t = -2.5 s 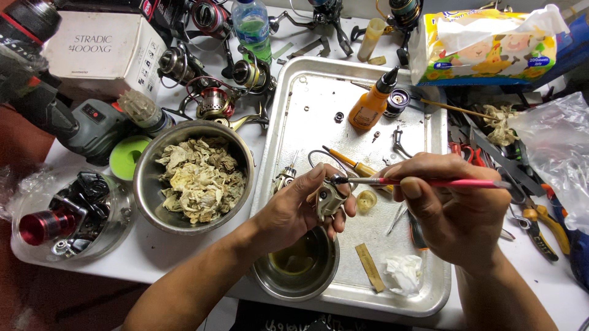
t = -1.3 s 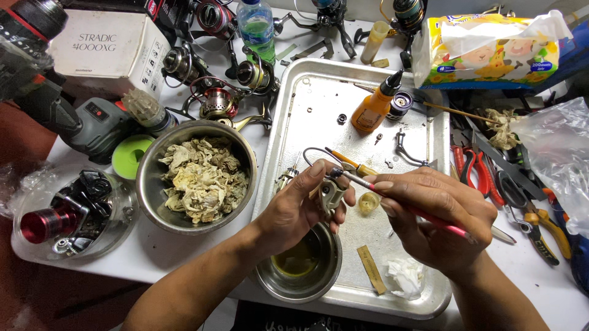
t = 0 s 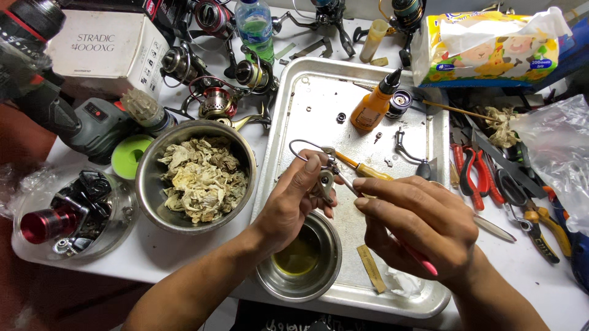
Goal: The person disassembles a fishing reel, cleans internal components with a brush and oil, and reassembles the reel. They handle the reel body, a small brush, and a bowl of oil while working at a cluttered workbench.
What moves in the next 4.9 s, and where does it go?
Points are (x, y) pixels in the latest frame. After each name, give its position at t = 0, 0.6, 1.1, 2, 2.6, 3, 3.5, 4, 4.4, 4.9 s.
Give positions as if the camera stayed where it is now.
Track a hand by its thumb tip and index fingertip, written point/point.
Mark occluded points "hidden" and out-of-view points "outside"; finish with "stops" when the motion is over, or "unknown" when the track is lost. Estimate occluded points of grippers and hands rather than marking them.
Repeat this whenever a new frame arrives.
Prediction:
silver reel rotor with bail wire: (324, 181) (325, 186) (328, 188) (328, 194) (324, 188) (285, 156) (266, 146) stops
small pink-handled brush: (388, 228) (418, 191) (418, 183) (412, 193) (477, 208) (409, 212) (382, 231) (378, 223) (380, 218) (379, 218)
left hand: (312, 161)/(327, 164) (319, 171)/(330, 165) (312, 165)/(338, 174) (311, 161)/(346, 189) (305, 158)/(342, 183) (252, 132)/(295, 149) (229, 125)/(275, 128) (234, 127)/(275, 130) stops
right hand: (372, 207)/(361, 203) (394, 188)/(389, 181) (400, 186)/(390, 180) (388, 193)/(382, 184) (441, 198)/(444, 188) (408, 213)/(384, 188) (379, 243)/(378, 226) (382, 240)/(382, 236) (383, 236)/(383, 229) (374, 234)/(376, 231)

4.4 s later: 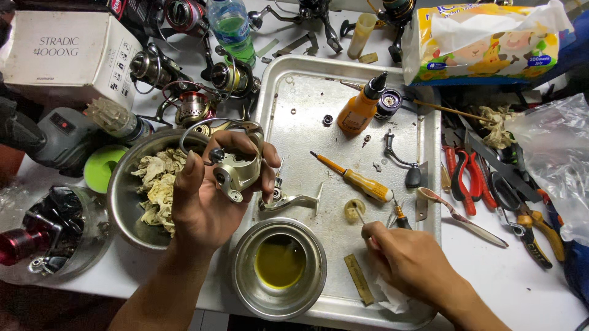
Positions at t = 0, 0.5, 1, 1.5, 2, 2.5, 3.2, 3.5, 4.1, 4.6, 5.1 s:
silver reel rotor with bail wire: (238, 172) (237, 175) (232, 178) (218, 172) (203, 176) (185, 172) (200, 176) (208, 177) (223, 178) stops
small pink-handled brush: (366, 230) (364, 232) (367, 245) (350, 277) stops
small steel oil bowl: (278, 268) (278, 268) (278, 268) (278, 268) (277, 272) (310, 179) (293, 137) stops
silver reel body: (280, 200) (280, 200) (280, 200) (280, 200) (280, 200) (280, 200) (280, 200) (280, 200) (280, 200) (274, 198) (290, 233)
left hand: (194, 156)/(248, 154) (193, 158)/(247, 155) (187, 162)/(242, 158) (171, 155)/(229, 150) (156, 161)/(214, 155) (130, 157)/(194, 148) (151, 159)/(210, 154) (162, 158)/(216, 155) (179, 161)/(235, 156) stops
right hand: (371, 246)/(371, 239) (361, 244)/(364, 240) (362, 252)/(369, 246) (339, 253)/(333, 230) (314, 247)/(315, 263) (360, 166)/(349, 174) (332, 137)/(322, 145) (329, 137)/(322, 148) (347, 192)/(340, 191) (305, 198)/(301, 198) (310, 248)/(306, 243)

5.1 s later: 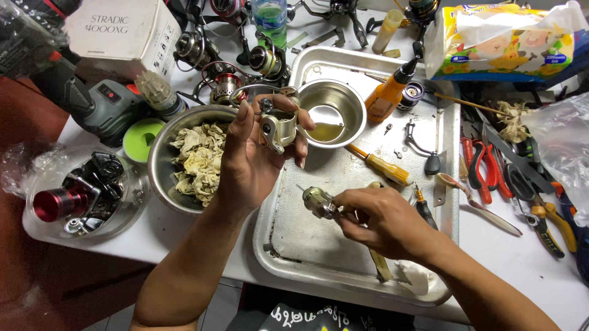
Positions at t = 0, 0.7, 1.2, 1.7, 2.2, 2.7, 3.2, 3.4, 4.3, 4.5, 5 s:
silver reel rotor with bail wire: (279, 129) (280, 128) (307, 149) (328, 165) (321, 156) (319, 153) (322, 159) (333, 179) (353, 190) (356, 192) (357, 195)
silver reel body: (319, 202) (319, 196) (309, 220) (313, 227) (313, 227) (313, 227) (313, 227) (313, 227) (313, 227) hidden hidden
tiny metal line roller: (389, 126) (389, 126) (389, 126) (389, 126) (389, 126) (391, 126) (396, 138) (408, 171) (395, 192) (385, 187) (386, 190)
left hand: (246, 105)/(290, 111) (249, 107)/(291, 112) (286, 130)/(321, 128) (311, 142)/(350, 146) (298, 132)/(335, 142) (292, 128)/(334, 135) (300, 133)/(338, 140) (312, 152)/(351, 156) (354, 186)/(366, 172) (358, 190)/(368, 177) (357, 192)/(370, 181)
right hand: (338, 218)/(334, 213) (341, 197)/(338, 188) (336, 208)/(324, 204) (341, 223)/(336, 210) (433, 139)/(435, 134) (403, 133)/(395, 123) (402, 141)/(399, 136) (412, 174)/(403, 169) (393, 202)/(391, 189) (386, 202)/(389, 187) (380, 202)/(389, 189)

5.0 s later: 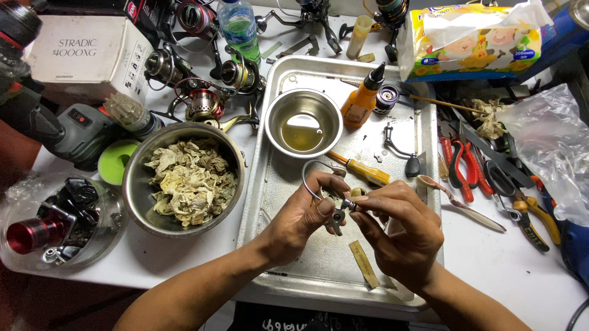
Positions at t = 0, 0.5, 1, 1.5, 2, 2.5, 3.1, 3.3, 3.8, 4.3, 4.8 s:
left hand: (329, 207)/(346, 192) (333, 209)/(344, 190) (335, 211)/(343, 190) (331, 206)/(340, 185) (332, 208)/(340, 185) (335, 209)/(341, 186) (340, 213)/(343, 185) stops
right hand: (354, 214)/(361, 201) (354, 215)/(360, 203) (357, 215)/(362, 203) (359, 210)/(364, 202) (358, 214)/(359, 201) (363, 210)/(359, 198) (360, 221)/(374, 202) (359, 222)/(375, 203) (356, 223)/(377, 204) (354, 224)/(374, 208) (360, 221)/(376, 201)

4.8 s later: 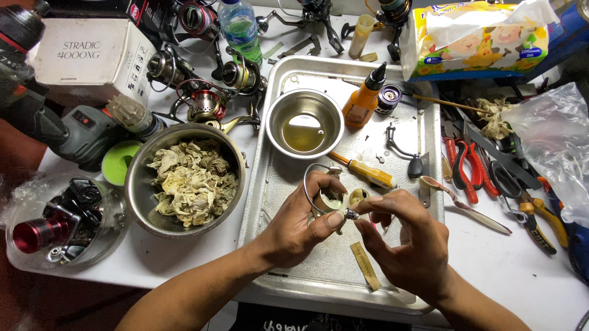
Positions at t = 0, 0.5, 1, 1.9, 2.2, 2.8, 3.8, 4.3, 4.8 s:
silver reel rotor with bail wire: (332, 204) (331, 204) (329, 204) (330, 204) (331, 206) (332, 207) (334, 215) (326, 210) (330, 217)
tiny metal line roller: (352, 214) (350, 214) (349, 214) (348, 214) (349, 216) (351, 216) (352, 224) (359, 218) (361, 221)
left hand: (337, 215)/(344, 194) (337, 214)/(342, 193) (335, 217)/(340, 195) (337, 217)/(340, 196) (337, 218)/(342, 198) (337, 218)/(339, 199) (341, 217)/(343, 207) (320, 196)/(336, 198) (324, 209)/(340, 202)
right hand: (360, 223)/(376, 203) (353, 225)/(361, 210) (352, 223)/(352, 208) (349, 223)/(351, 210) (349, 223)/(349, 211) (350, 225)/(354, 215) (355, 229)/(356, 231) (361, 227)/(350, 214) (365, 228)/(351, 219)

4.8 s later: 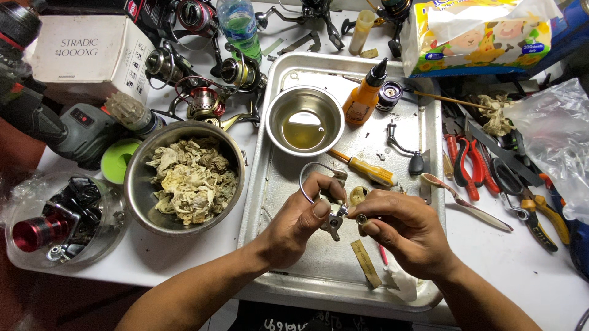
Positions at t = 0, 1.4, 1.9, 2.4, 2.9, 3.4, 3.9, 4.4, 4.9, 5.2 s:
tiny metal line roller: (362, 219) (352, 212) (353, 216) stops
left hand: (324, 207)/(340, 199) (340, 211)/(340, 198) (342, 213)/(340, 201) (341, 214)/(339, 200) (338, 214)/(340, 198) (341, 217)/(345, 201) (339, 213)/(342, 196) (340, 214)/(342, 199) (341, 217)/(345, 199) (340, 219)/(345, 201)
right hand: (365, 226)/(351, 217) (355, 221)/(357, 206) (354, 223)/(357, 211) (351, 226)/(356, 214) (346, 229)/(356, 209) (356, 228)/(355, 212) (350, 232)/(354, 205) (356, 226)/(359, 214) (353, 226)/(352, 212) (351, 227)/(351, 213)

